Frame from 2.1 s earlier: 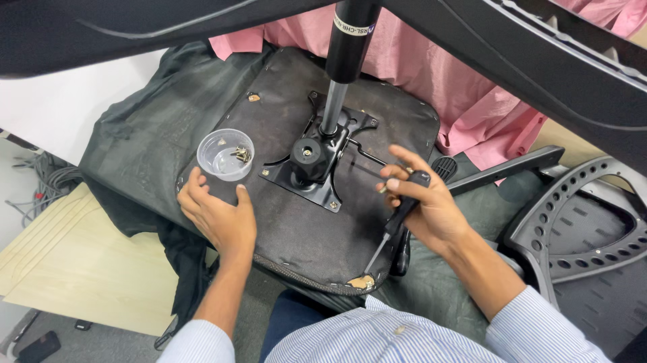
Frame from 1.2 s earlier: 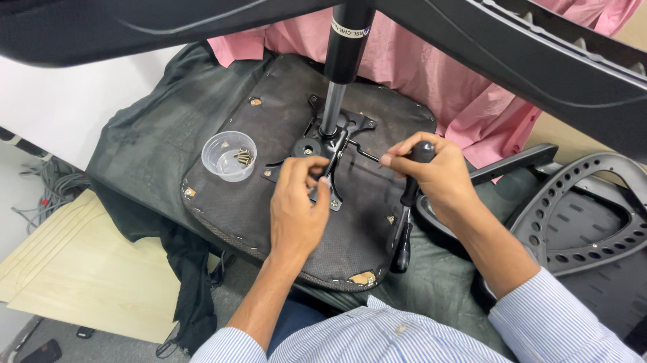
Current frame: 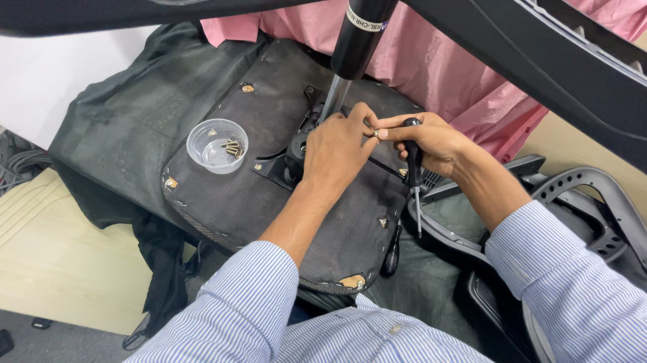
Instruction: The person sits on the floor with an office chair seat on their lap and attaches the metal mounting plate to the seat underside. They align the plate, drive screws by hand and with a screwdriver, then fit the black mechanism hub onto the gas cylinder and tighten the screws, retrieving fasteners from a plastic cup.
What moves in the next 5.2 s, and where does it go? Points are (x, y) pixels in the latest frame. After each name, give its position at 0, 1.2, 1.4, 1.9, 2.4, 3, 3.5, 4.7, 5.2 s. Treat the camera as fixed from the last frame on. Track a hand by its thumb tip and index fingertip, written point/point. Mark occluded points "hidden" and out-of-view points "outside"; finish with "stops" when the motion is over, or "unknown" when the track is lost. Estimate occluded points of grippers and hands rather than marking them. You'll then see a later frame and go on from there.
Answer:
black-handled screwdriver: (414, 173) (408, 158) (407, 157) (415, 169) (419, 176) (421, 181) (416, 173) stops
small metal screw: (376, 133) (372, 120) (372, 121) (372, 115) (369, 114) (370, 116) (368, 114) (368, 118) (376, 116)
left hand: (378, 138)/(367, 122) (353, 152)/(350, 156) stops
right hand: (380, 135)/(373, 128) (374, 116)/(374, 123) (373, 117)/(372, 119) (374, 119)/(369, 115) (370, 117)/(373, 119) (372, 121)/(373, 115) (371, 120)/(373, 119) (369, 121)/(372, 119) (378, 110)/(376, 123)

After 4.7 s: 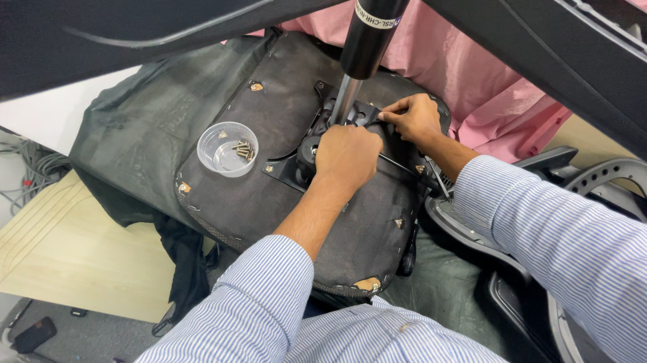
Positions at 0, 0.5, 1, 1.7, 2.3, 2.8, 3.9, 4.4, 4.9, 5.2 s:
black-handled screwdriver: (433, 167) (432, 170) (437, 125) (451, 113) (430, 111) (428, 109) (426, 98) (419, 99) (421, 101) (409, 91)
left hand: (366, 150)/(365, 155) (366, 150)/(365, 155) (389, 148)/(373, 144) (423, 113)/(437, 121) (413, 108)/(424, 115) (412, 107)/(426, 112) (414, 103)/(421, 108) (408, 107)/(418, 107) (406, 107)/(414, 112) (397, 104)/(411, 105)
right hand: (383, 117)/(385, 114) (391, 104)/(390, 117) (460, 79)/(460, 67) (474, 84)/(487, 63) (440, 117)/(446, 103) (439, 115)/(446, 106) (442, 104)/(434, 89) (429, 101)/(437, 94) (429, 113)/(421, 100) (405, 100)/(405, 95)

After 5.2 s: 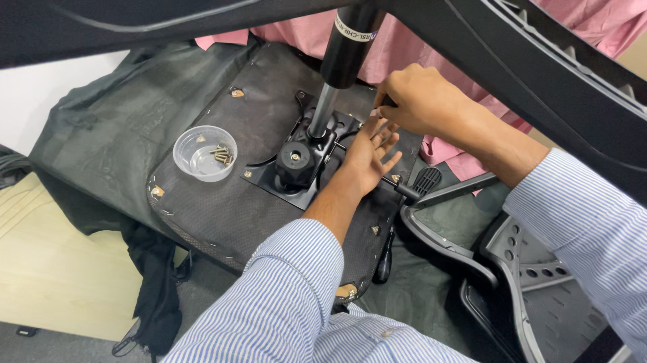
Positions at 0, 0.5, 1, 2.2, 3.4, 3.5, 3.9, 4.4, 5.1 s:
left hand: (374, 115)/(387, 117) (386, 162)/(368, 138) (377, 158)/(359, 132) (374, 159)/(360, 127) (374, 160)/(360, 128) (372, 159)/(360, 128) (375, 161)/(360, 129) (375, 158)/(360, 139) (384, 182)/(377, 172)
right hand: (381, 111)/(381, 106) (405, 120)/(386, 110) (388, 106)/(381, 102) (382, 88)/(384, 93) (381, 86)/(381, 89) (379, 85)/(381, 91) (380, 91)/(389, 95) (392, 108)/(393, 92) (395, 97)/(397, 71)

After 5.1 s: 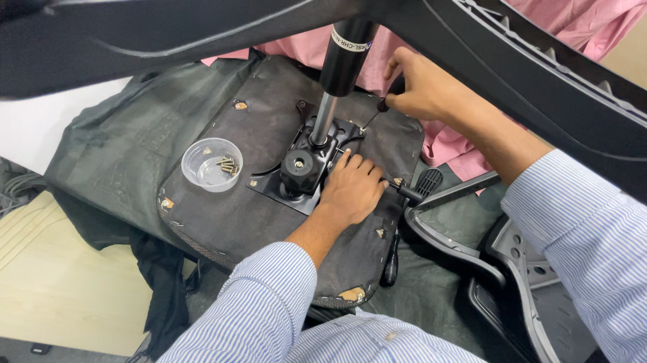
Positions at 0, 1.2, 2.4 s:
left hand: (386, 184)/(378, 175) (388, 188)/(386, 185) (385, 187)/(390, 183)
right hand: (392, 102)/(393, 77) (399, 78)/(409, 79) (394, 100)/(397, 82)

